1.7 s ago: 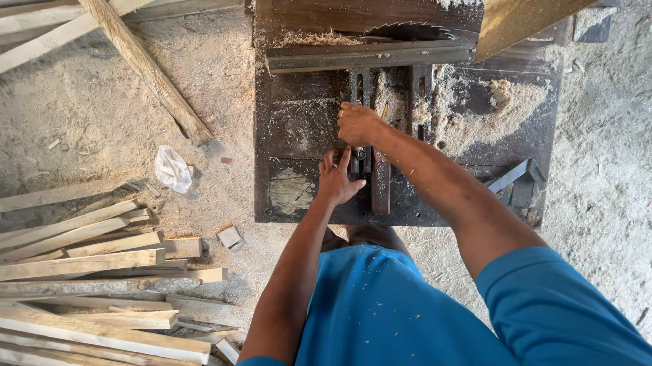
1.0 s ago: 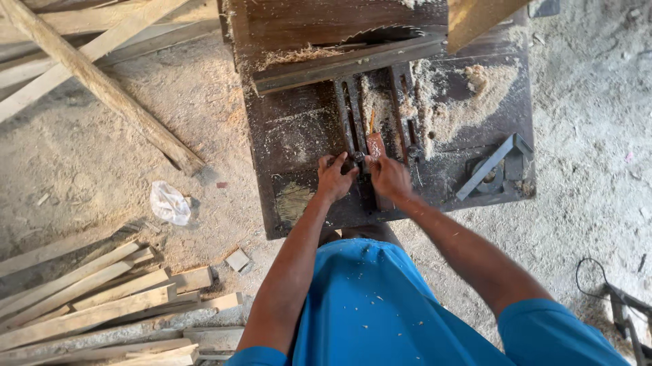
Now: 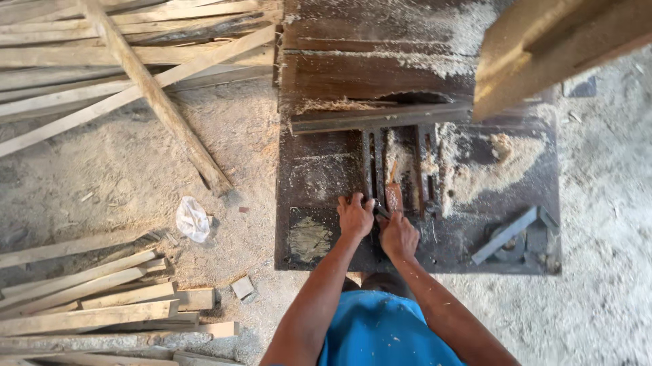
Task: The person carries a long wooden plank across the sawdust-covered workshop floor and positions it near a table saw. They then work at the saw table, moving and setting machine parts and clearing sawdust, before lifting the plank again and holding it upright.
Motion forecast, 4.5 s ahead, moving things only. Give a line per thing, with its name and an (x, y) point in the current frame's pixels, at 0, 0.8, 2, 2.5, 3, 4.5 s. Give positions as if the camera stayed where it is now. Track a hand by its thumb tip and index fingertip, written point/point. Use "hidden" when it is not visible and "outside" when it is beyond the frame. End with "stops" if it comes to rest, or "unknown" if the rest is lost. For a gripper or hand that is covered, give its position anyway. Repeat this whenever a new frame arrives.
small dark metal wrench: (382, 211) (372, 197) (385, 218) (389, 223) (375, 242) hidden
left hand: (372, 201)/(361, 196) (374, 213)/(360, 205) (375, 205)/(363, 199) (378, 211)/(370, 197) (387, 211)/(364, 195) (551, 236)/(537, 232)
right hand: (381, 214)/(395, 211) (377, 206)/(386, 192) (384, 229)/(398, 213) (388, 234)/(410, 215) (464, 276)/(470, 274) (568, 241)/(562, 241)

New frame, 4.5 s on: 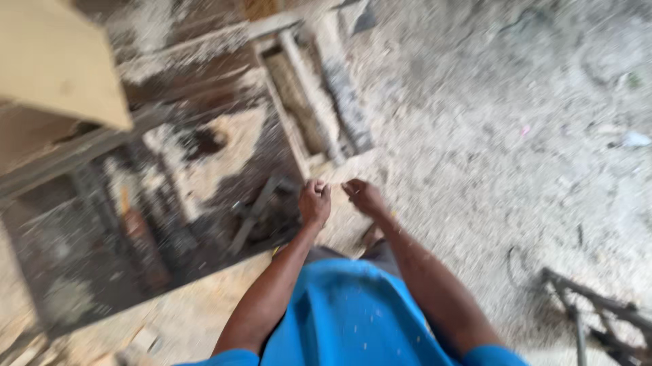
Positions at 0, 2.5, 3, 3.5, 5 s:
left hand: (329, 184)/(321, 184) outside outside outside outside

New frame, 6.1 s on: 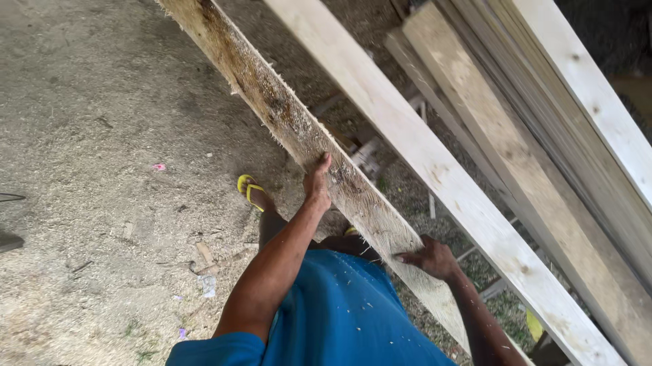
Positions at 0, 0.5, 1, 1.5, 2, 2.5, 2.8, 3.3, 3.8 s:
long rough wooden plank: (346, 188) (181, 79) outside outside outside outside outside outside outside
left hand: (327, 155)/(324, 163) (212, 63)/(223, 83) outside outside outside outside outside outside outside
right hand: (400, 254)/(415, 240) (272, 156)/(291, 138) (160, 5)/outside outside outside outside outside outside outside

